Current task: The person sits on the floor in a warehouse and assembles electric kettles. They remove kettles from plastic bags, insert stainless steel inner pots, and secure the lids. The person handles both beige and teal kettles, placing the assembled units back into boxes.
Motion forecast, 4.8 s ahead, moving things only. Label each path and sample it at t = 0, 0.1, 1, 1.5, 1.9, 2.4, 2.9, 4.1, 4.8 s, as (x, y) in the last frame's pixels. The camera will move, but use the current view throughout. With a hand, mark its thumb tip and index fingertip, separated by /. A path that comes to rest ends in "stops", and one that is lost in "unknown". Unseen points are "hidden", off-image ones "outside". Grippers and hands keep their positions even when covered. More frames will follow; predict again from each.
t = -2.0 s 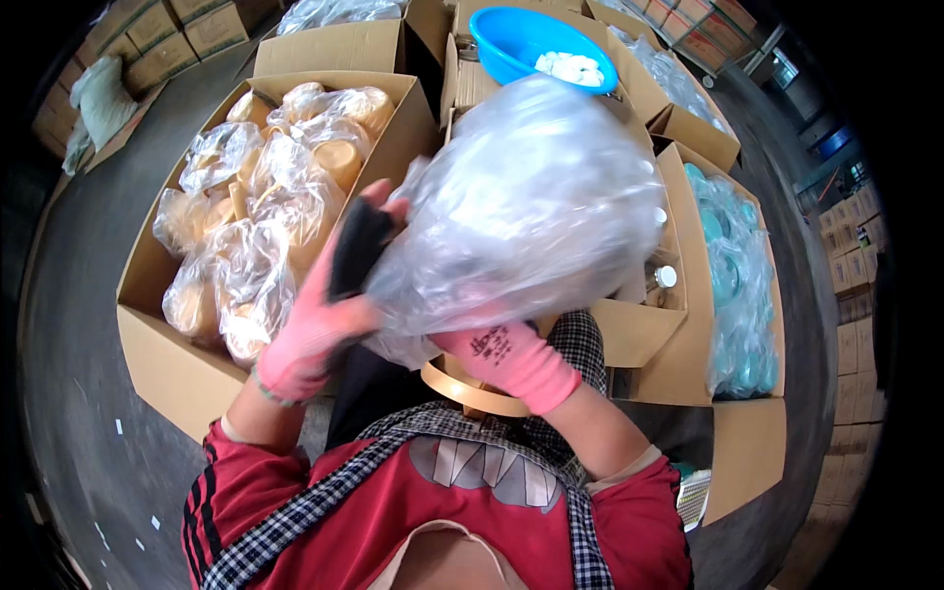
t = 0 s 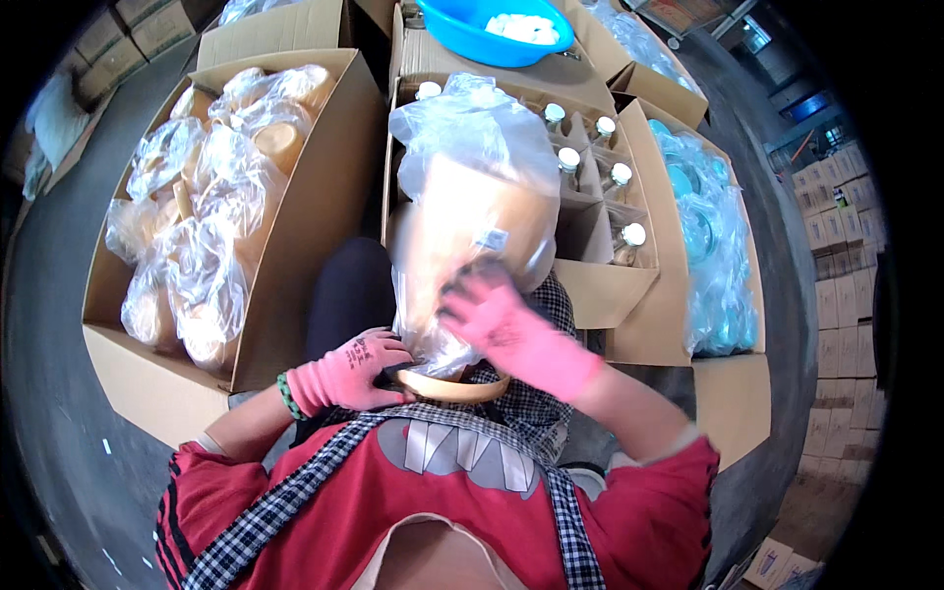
beige kettle: (472, 251) (469, 246) (403, 240) (460, 285) (461, 287) (462, 279) (425, 277) (452, 270) (460, 269)
clear plastic bag: (475, 214) (473, 211) (451, 345) (448, 360) (475, 331) (473, 313) (431, 306) (456, 316) (462, 318)
left hand: (403, 405)/(409, 368) (404, 400)/(408, 362) (331, 321)/(306, 240) (414, 401)/(377, 293) (403, 330)/(407, 296) (413, 304)/(395, 262) (363, 296)/(335, 247) (400, 293)/(400, 241) (418, 290)/(412, 245)
right hand: (484, 320)/(470, 304) (454, 340)/(454, 332) (494, 359)/(525, 304) (466, 368)/(478, 338) (629, 321)/(641, 305) (663, 349)/(672, 356) (672, 383)/(678, 390) (727, 343)/(739, 354) (728, 339)/(726, 347)

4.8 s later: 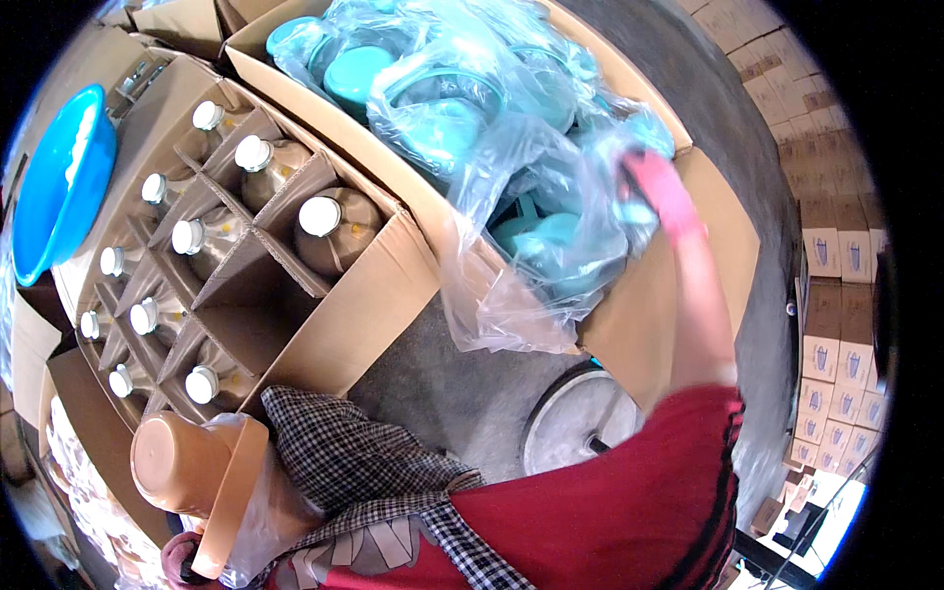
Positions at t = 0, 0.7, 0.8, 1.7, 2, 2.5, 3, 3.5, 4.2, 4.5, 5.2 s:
beige kettle: (229, 484) (235, 482) (238, 483) (223, 518) (221, 540) (215, 541) outside outside outside outside (781, 150)
clear plastic bag: (270, 516) (275, 515) (280, 516) (246, 543) (243, 567) (238, 565) outside outside outside outside (760, 146)
teal kettle body: (631, 214) (613, 185) (623, 188) (617, 583) (567, 543) (515, 462) (426, 435) stops
clear plastic bag: (619, 184) (600, 163) (609, 165) (574, 582) (532, 537) (491, 465) (423, 430) stops
teal cup lid: hidden hidden hidden outside hidden (573, 421) hidden hidden (448, 446) stops
left hand: (219, 564)/(185, 541) (219, 564)/(193, 549) (227, 564)/(201, 546) (208, 571)/(181, 548) outside/(182, 573) outside/(166, 576) unknown
right hand: (619, 161)/(624, 167) (604, 118)/(603, 122) (635, 122)/(623, 128) unknown

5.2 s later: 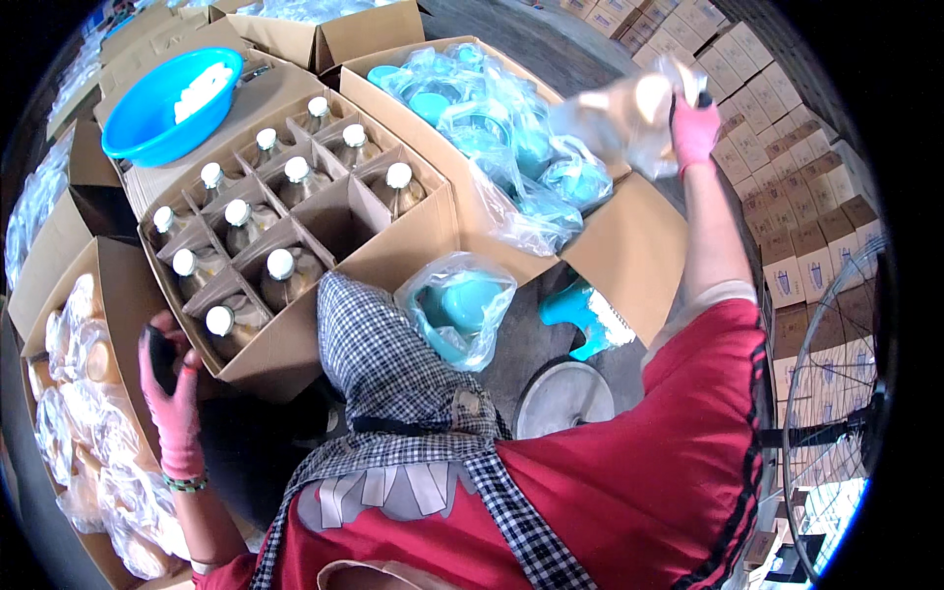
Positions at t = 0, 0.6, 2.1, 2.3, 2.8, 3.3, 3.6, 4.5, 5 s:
beige kettle: (634, 121) (592, 165) hidden (595, 166) stops
clear plastic bag: (627, 125) (582, 158) hidden hidden hidden hidden hidden hidden hidden
teal kettle body: (457, 310) (457, 310) (451, 249) (270, 232) (248, 357) (309, 336) (311, 344) (181, 311) (206, 374)
clear plastic bag: (457, 305) (457, 305) (431, 246) (234, 251) (206, 369) (306, 436) (282, 435) (277, 429) (312, 470)
teal cup lid: (472, 299) (472, 299) (444, 132) (217, 133) (217, 237) (292, 184) (354, 196) (434, 333) (434, 333)
teal round base cover: hidden hidden hidden hidden hidden hidden hidden (68, 223) (116, 329)
left hand: (190, 358)/(165, 325) (286, 347)/(268, 298) (297, 417)/(245, 359) (339, 405)/(223, 337) (286, 455)/(231, 417) (310, 456)/(279, 428) (326, 454)/(274, 412) (334, 464)/(346, 453) (172, 470)/(123, 438)
right hand: (673, 85)/(685, 91) (613, 144)/(633, 147) (596, 105)/(575, 36) unknown

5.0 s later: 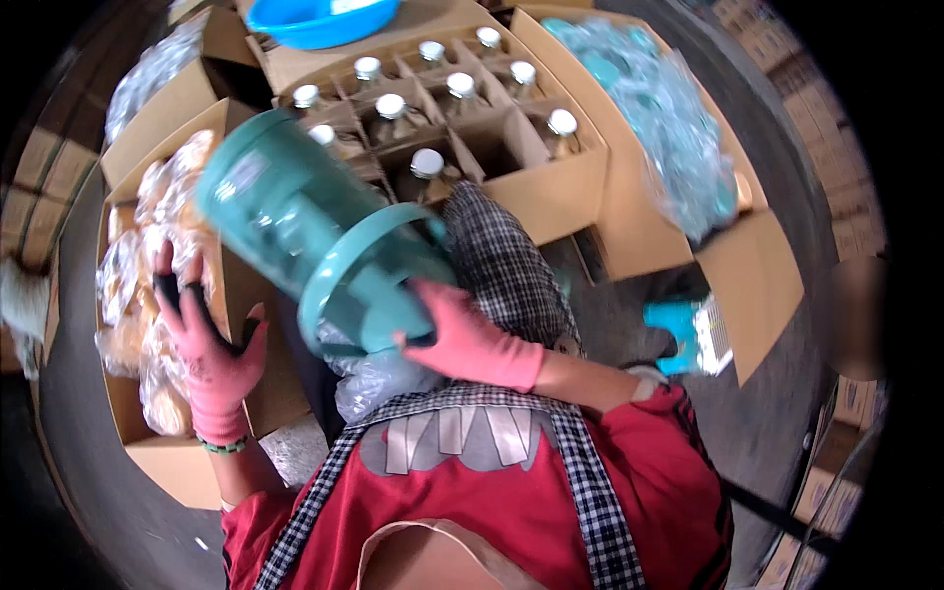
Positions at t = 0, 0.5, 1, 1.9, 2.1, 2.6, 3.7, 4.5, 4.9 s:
teal kettle body: (325, 236) (302, 278) (270, 305) (275, 318) (288, 318) (339, 269) (329, 275) (330, 282) (285, 221)
teal cup lid: (579, 273) (579, 273) hidden hidden (537, 279) (502, 186) (287, 311) (247, 293) hidden
teal round base cover: (243, 159) (239, 160) (254, 156) (203, 186) (204, 194) (207, 215) (168, 281) (166, 282) (139, 153)
left hand: (249, 316)/(210, 264) (311, 267)/(282, 248) (291, 272)/(284, 234) (253, 276)/(236, 248) (204, 256)/(194, 246) (238, 239)/(232, 243) (233, 269)/(211, 272) (240, 280)/(219, 284) (265, 257)/(234, 258)
right hand: (402, 335)/(405, 284) (586, 259)/(590, 263) (496, 331)/(524, 338) (502, 334)/(534, 339) (528, 304)/(564, 311) (558, 275)/(552, 146) (497, 271)/(498, 239) (510, 259)/(493, 244) (461, 304)/(481, 310)

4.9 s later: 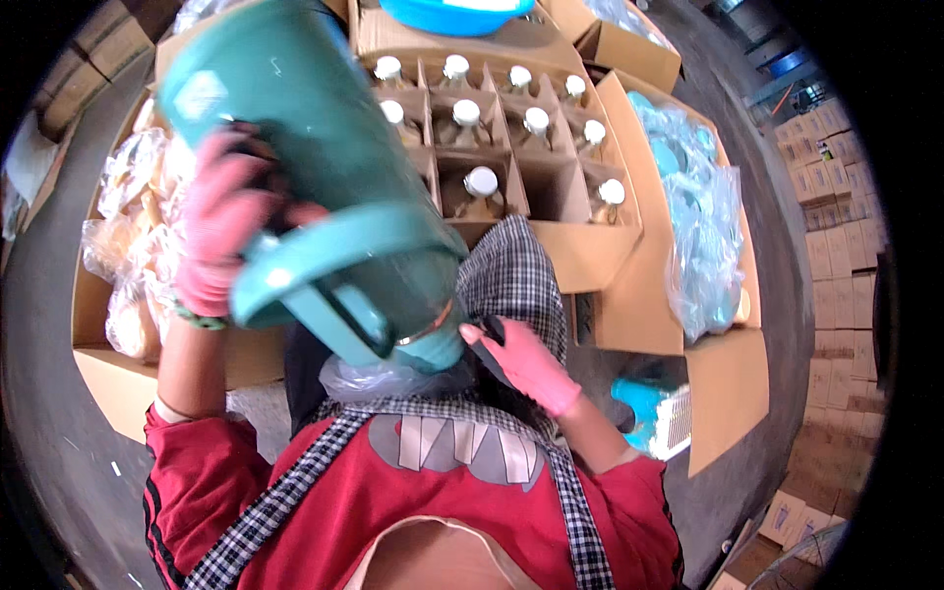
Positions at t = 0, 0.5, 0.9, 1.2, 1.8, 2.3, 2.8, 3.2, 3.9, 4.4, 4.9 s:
teal kettle body: (325, 184) (436, 233) (438, 244) (442, 248) (450, 241) (448, 237) (432, 236) stops
teal round base cover: (229, 44) (449, 139) (461, 144) (467, 144) (476, 139) (476, 124) (475, 143) (366, 74) (312, 124) (300, 132) (288, 102)
shiny silver inner pot: (608, 204) (608, 204) (608, 204) (608, 204) (608, 204) (608, 204) (608, 204) (608, 204) (597, 215) (651, 167) (447, 2)
left hand: (315, 216)/(286, 205) (437, 298)/(457, 291) (453, 145)/(444, 125) (471, 153)/(459, 131) (494, 171)/(478, 121) (489, 184)/(477, 98) (462, 258)/(392, 184) (328, 152)/(289, 116) (276, 153)/(294, 136) (279, 163)/(292, 144) (363, 55)/(382, 35)
right hand: (472, 328)/(483, 338) (481, 319)/(484, 314) (518, 133)/(486, 132) (533, 142)/(516, 134) (542, 132)/(520, 136) (566, 118)/(512, 105) (458, 202)/(504, 127) (545, 144)/(457, 188) (585, 199)/(608, 184) (700, 143)/(716, 135) (587, 109)/(577, 104)

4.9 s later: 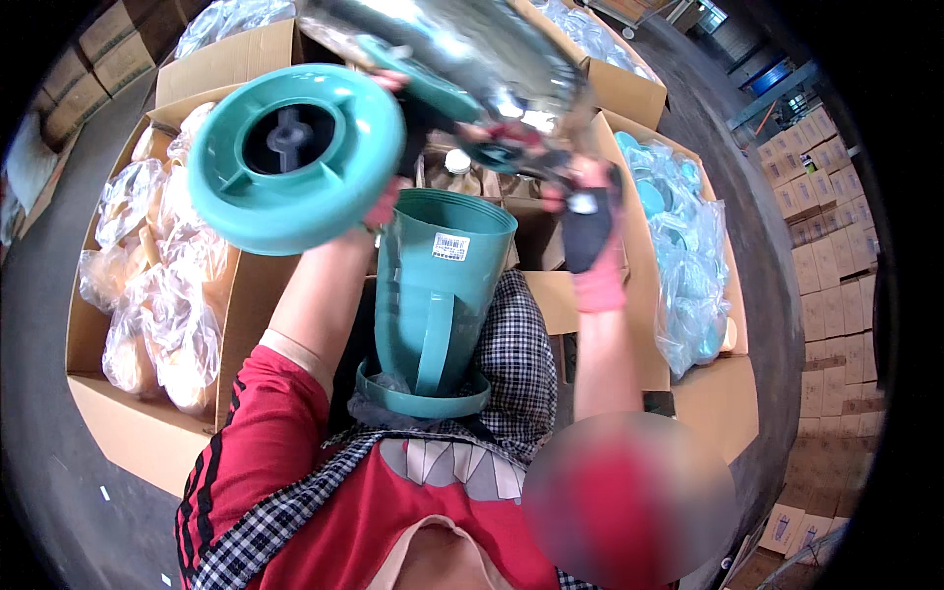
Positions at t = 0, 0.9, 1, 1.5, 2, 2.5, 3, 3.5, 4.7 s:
teal round base cover: (295, 156) (282, 234) (283, 234) (293, 238) (312, 230) (461, 198) (458, 202) (452, 209) (478, 221)
shiny silver inner pot: (457, 59) (422, 201) (429, 216) (425, 225) (438, 232) hidden hidden hidden hidden
left hand: (372, 111)/(390, 90) (343, 181)/(373, 173) (325, 169)/(363, 178) (338, 197)/(376, 187) (378, 176)/(408, 173) (418, 210)/(416, 146) (419, 217)/(417, 174) (412, 166)/(430, 168) (445, 204)/(440, 180)
right hand: (585, 168)/(574, 161) (457, 231)/(457, 190) (461, 243)/(458, 208) (445, 258)/(441, 218) (444, 250)/(458, 235) (546, 145)/(488, 165) (535, 151)/(486, 175) (528, 184)/(492, 185) (530, 182)/(498, 181)

